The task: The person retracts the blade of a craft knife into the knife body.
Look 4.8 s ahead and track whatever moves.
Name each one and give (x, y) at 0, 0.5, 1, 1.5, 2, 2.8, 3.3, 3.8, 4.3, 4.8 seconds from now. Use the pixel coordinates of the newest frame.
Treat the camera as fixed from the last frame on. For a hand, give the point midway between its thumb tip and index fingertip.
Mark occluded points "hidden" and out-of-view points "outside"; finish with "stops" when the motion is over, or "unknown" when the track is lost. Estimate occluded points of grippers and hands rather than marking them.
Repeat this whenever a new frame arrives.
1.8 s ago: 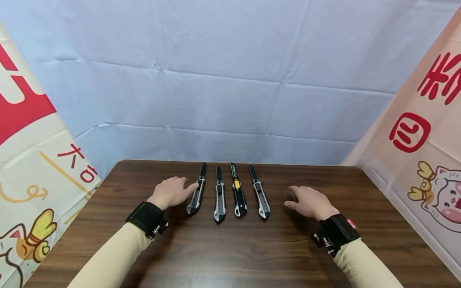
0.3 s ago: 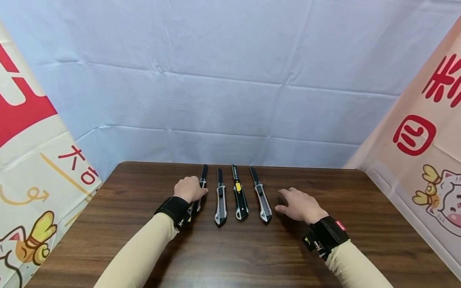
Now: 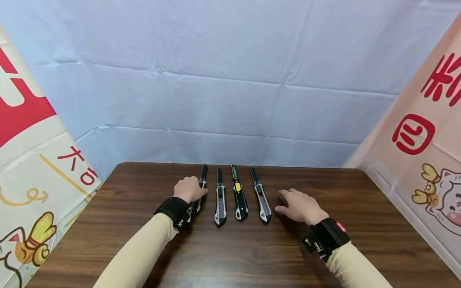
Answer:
silver and black craft knife: (200, 194) (199, 194) (201, 191) (221, 191) (245, 194) (263, 200) (265, 202) (274, 207) stops
left hand: (208, 192) (207, 192) (209, 188) (231, 186) (252, 187) (265, 200) (270, 222) (278, 227) (282, 226) (283, 230)
right hand: (283, 201) (283, 202) (282, 200) (272, 197) (254, 202) (269, 205) (271, 205) (277, 190) stops

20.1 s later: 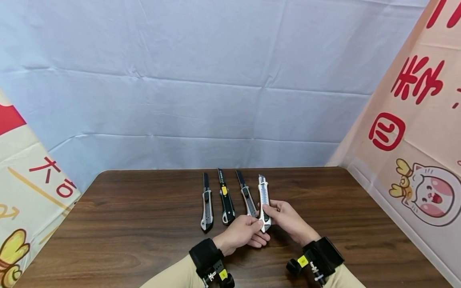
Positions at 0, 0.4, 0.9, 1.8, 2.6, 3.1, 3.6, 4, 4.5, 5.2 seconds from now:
silver and black craft knife: (264, 205) (264, 205) (264, 205) (263, 205) (264, 206) (271, 203) (285, 203) (293, 204) stops
left hand: (270, 226) (270, 228) (270, 228) (270, 227) (270, 229) (276, 226) (285, 224) (283, 225) (276, 224) (251, 214)
right hand: (266, 206) (266, 207) (266, 208) (266, 209) (269, 209) (277, 207) (291, 204) (299, 205) (304, 205) (298, 194)

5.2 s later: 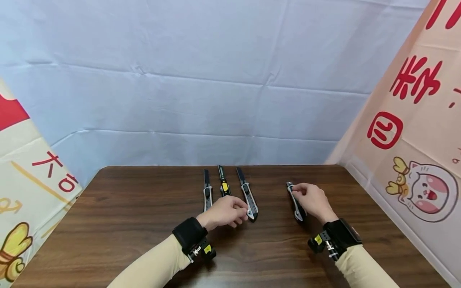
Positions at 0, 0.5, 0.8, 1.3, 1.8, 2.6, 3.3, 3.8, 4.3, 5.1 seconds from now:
left hand: (251, 210) (234, 207) (233, 207) (236, 210) (238, 213) (255, 218) (257, 224) stops
right hand: (297, 191) (259, 192) (254, 192) (252, 195) (252, 198) (256, 196) (254, 198) (253, 191) stops

